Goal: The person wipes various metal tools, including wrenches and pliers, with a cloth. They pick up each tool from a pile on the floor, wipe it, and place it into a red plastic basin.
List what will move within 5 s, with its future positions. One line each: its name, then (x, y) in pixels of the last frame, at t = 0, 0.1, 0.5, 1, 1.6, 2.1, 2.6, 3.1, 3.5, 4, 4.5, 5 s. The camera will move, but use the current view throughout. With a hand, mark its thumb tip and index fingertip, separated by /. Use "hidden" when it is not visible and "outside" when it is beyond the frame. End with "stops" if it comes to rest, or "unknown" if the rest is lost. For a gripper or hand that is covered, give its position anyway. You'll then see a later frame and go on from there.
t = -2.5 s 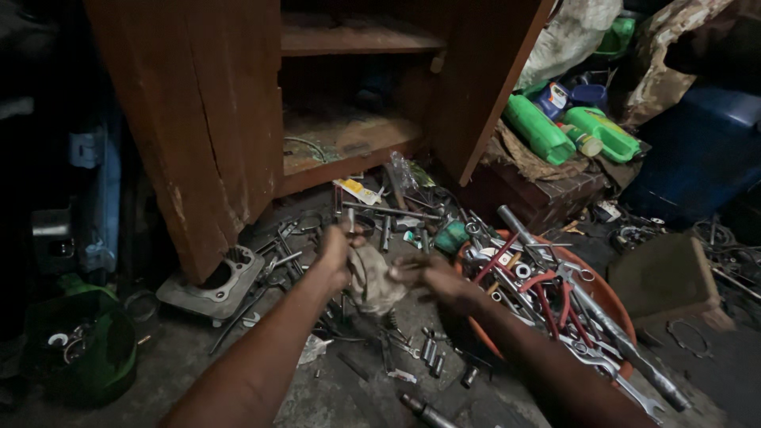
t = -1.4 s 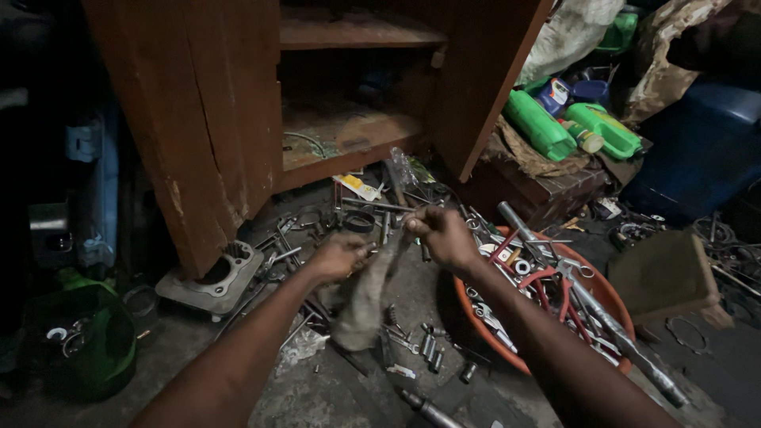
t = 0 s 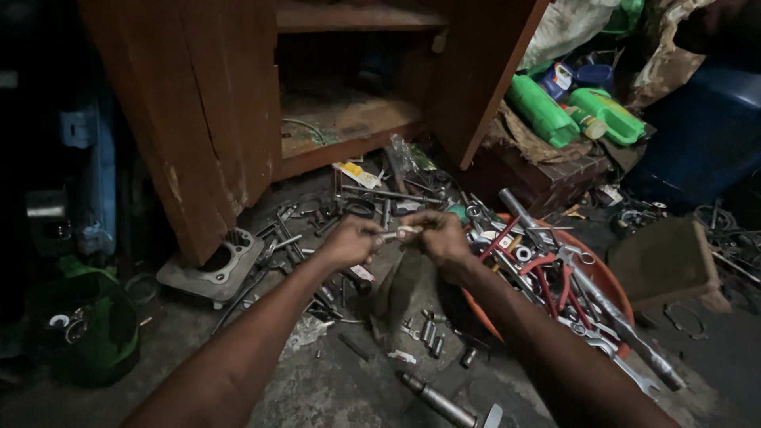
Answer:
dirty beige cloth: (400, 291) (404, 296) (402, 301) (401, 302) (399, 304) (386, 300) (389, 307) (386, 312) (404, 308) (398, 326) (407, 314) (417, 327)
steel socket: (390, 235) (390, 236) (387, 235) (386, 242) (382, 242) (374, 244) (374, 242) (381, 249) (386, 251) (385, 245) (398, 256) (388, 253)
left hand: (380, 243)/(385, 242) (379, 242)/(385, 242) (381, 240)/(384, 241) (375, 245)/(380, 245) (370, 246)/(374, 249) (363, 246)/(370, 252) (374, 250)/(379, 241) (379, 249)/(381, 243) (380, 239)/(383, 248) (391, 247)/(392, 242) (396, 247)/(401, 252) (384, 254)/(390, 244)
right hand: (405, 233)/(401, 226) (406, 236)/(403, 229) (398, 236)/(399, 235) (400, 241)/(398, 238) (396, 243)/(395, 241) (385, 240)/(385, 242) (404, 241)/(394, 246) (393, 247)/(392, 257) (410, 254)/(400, 249) (411, 243)/(401, 242) (415, 255)/(409, 238) (428, 258)/(416, 253)

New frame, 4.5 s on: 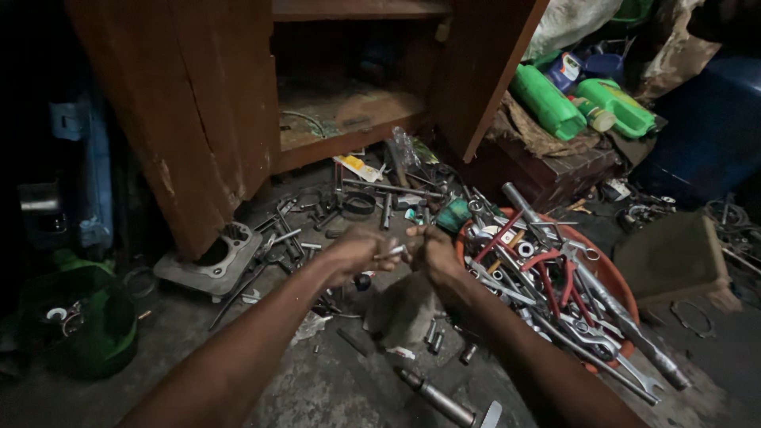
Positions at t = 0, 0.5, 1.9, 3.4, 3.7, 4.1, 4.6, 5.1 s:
dirty beige cloth: (404, 309) (414, 323) (405, 285) (317, 278) (313, 281) (313, 288) (342, 306) (324, 315)
slim steel socket: (430, 332) (430, 332) (430, 332) (430, 332) (411, 324) (391, 316) (365, 306) (363, 299)
left hand: (393, 241)/(398, 247) (381, 248)/(388, 239) (387, 241)/(387, 241) (316, 244)/(336, 247) (303, 250)/(323, 254) (310, 258)/(329, 263) (353, 271)/(367, 285) (317, 279)/(331, 284)
right hand: (412, 249)/(407, 232) (426, 253)/(414, 248) (404, 266)/(401, 254) (433, 326)/(435, 311) (422, 315)/(432, 315) (417, 327)/(432, 325) (380, 263)/(379, 258) (333, 292)/(336, 296)

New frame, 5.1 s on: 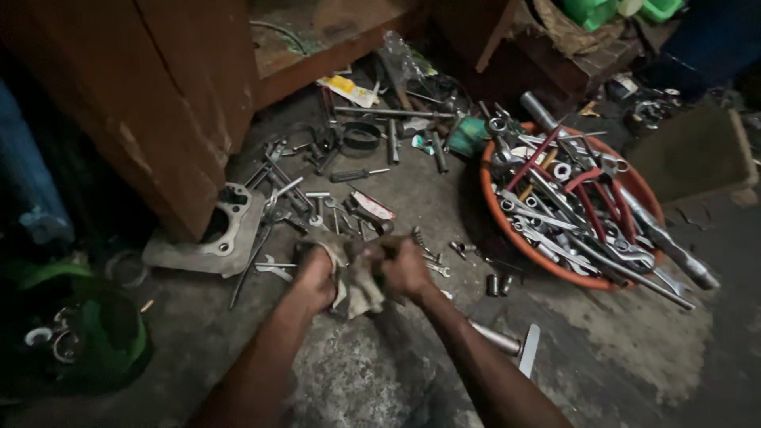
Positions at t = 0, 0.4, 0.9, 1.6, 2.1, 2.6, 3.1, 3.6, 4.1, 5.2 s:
dirty beige cloth: (353, 277) (343, 267) (354, 278) (339, 254) (344, 255) (351, 258) (360, 266) (341, 264) (343, 262) (326, 232)
slim steel socket: hidden hidden hidden hidden hidden hidden (374, 268) (391, 257) (375, 256) hidden
left hand: (338, 238)/(355, 242) (340, 239)/(357, 245) (342, 233)/(362, 239) (333, 225)/(347, 229) (341, 234)/(357, 241) (344, 230)/(365, 248) (373, 253)/(372, 246) (323, 226)/(351, 230) (327, 226)/(353, 227) (294, 188)/(330, 185)
right hand: (366, 255)/(367, 257) (378, 255)/(385, 245) (398, 252)/(398, 242) (397, 262)/(393, 253) (399, 240)/(403, 268) (505, 220)/(492, 241) (379, 259)/(378, 249) (406, 251)/(401, 239) (388, 259)/(385, 247) (542, 186)/(524, 175)

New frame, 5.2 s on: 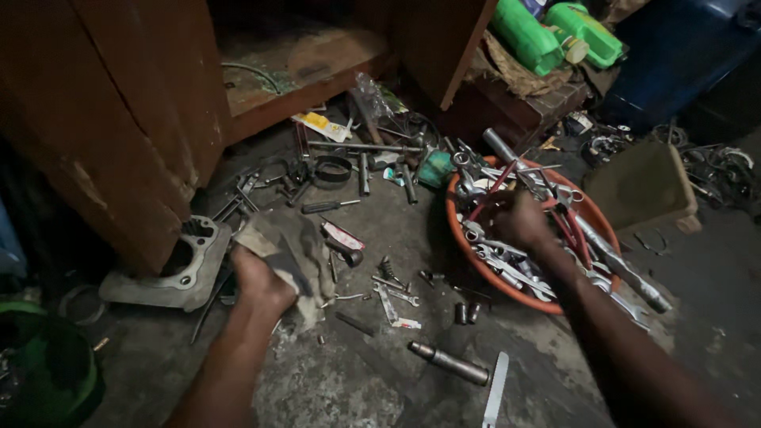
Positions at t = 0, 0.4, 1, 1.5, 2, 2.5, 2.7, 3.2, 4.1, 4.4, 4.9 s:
dirty beige cloth: (285, 262) (292, 215) (254, 226) (215, 274) (224, 286) (224, 272) (207, 270) (359, 299) (339, 294) (346, 302) (348, 323)
long silver pliers: (215, 291) (215, 291) (269, 281) (297, 276) (342, 265) (406, 245) (420, 220) (372, 235) (346, 250) (361, 237) (395, 208)
left hand: (255, 219)/(290, 216) (235, 182)/(263, 169) (213, 188)/(243, 180) (190, 240)/(223, 235) (194, 254)/(226, 250) (205, 202)/(236, 227) (177, 201)/(226, 224) (333, 241)/(332, 250) (341, 258)/(356, 266) (352, 266)/(365, 271) (361, 279)/(369, 291)
right hand: (497, 215)/(481, 205) (253, 393)/(278, 389) (274, 365)/(278, 365) (307, 296)/(325, 285) (388, 281)/(392, 291) (448, 265)/(455, 269) (469, 255)/(471, 257) (426, 276)/(423, 285) (365, 271)/(360, 293) (375, 255)/(376, 274) (411, 217)/(401, 238)

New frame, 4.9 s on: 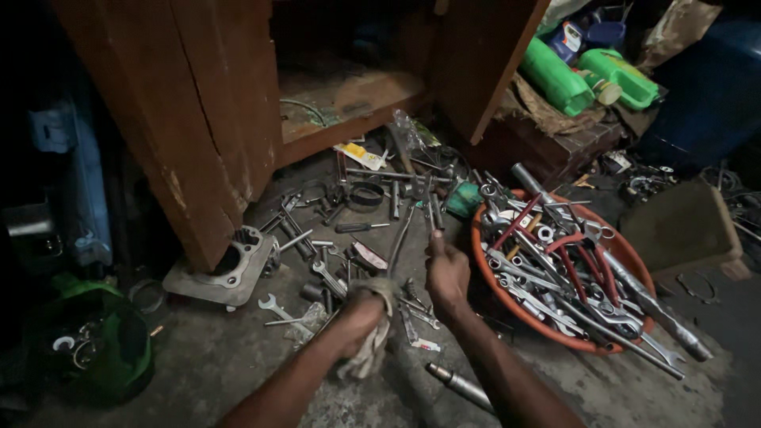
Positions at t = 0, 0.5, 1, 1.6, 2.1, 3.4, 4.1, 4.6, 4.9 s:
dirty beige cloth: (371, 331) (363, 251) (366, 280) (377, 298) (374, 286) (350, 310) (376, 309) (325, 309) (316, 291)
long silver pliers: (422, 226) (393, 255) (383, 244) (402, 238) (391, 238) (386, 244) (402, 231) (405, 215) (437, 200)
left hand: (386, 290)/(393, 303) (357, 224)/(380, 243) (375, 237)/(389, 257) (394, 282)/(396, 283) (382, 255)/(383, 255) (358, 253)/(379, 274) (380, 260)/(388, 277) (323, 257)/(347, 281) (299, 230)/(329, 247)
right hand: (436, 234)/(426, 254) (385, 289)/(384, 292) (398, 262)/(395, 292) (408, 249)/(401, 278) (398, 262)/(394, 284) (409, 264)/(421, 292) (411, 243)/(406, 270) (439, 230)/(445, 254) (476, 219)/(476, 243)

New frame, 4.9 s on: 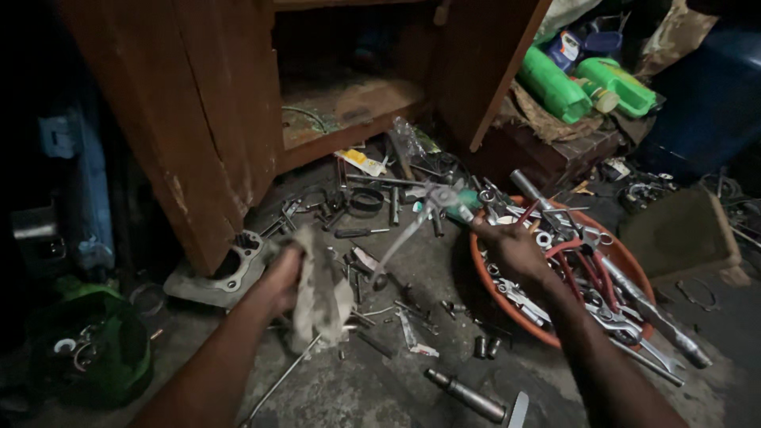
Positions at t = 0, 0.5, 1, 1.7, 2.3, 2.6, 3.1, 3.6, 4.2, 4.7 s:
dirty beige cloth: (319, 295) (379, 299) (391, 273) (392, 224) (376, 252) (309, 192) (315, 278) (313, 292) (382, 298) (398, 271)
long silver pliers: (438, 204) (373, 250) (406, 263) (499, 224) (579, 238) (582, 250) stops
left hand: (303, 235)/(331, 252) (362, 243)/(362, 250) (401, 265)/(401, 267) (384, 188)/(384, 192) (367, 210)/(388, 221) (312, 204)/(333, 202) (286, 257)/(309, 260) (316, 272)/(331, 281) (393, 247)/(404, 249) (385, 243)/(403, 249)
right hand: (476, 223)/(476, 247) (402, 266)/(410, 286) (434, 271)/(462, 300) (548, 248)/(534, 245) (572, 246)/(584, 250) (510, 244)/(518, 238) (387, 284)/(395, 275) (387, 287)/(392, 284) (402, 259)/(402, 253) (407, 266)/(411, 262)

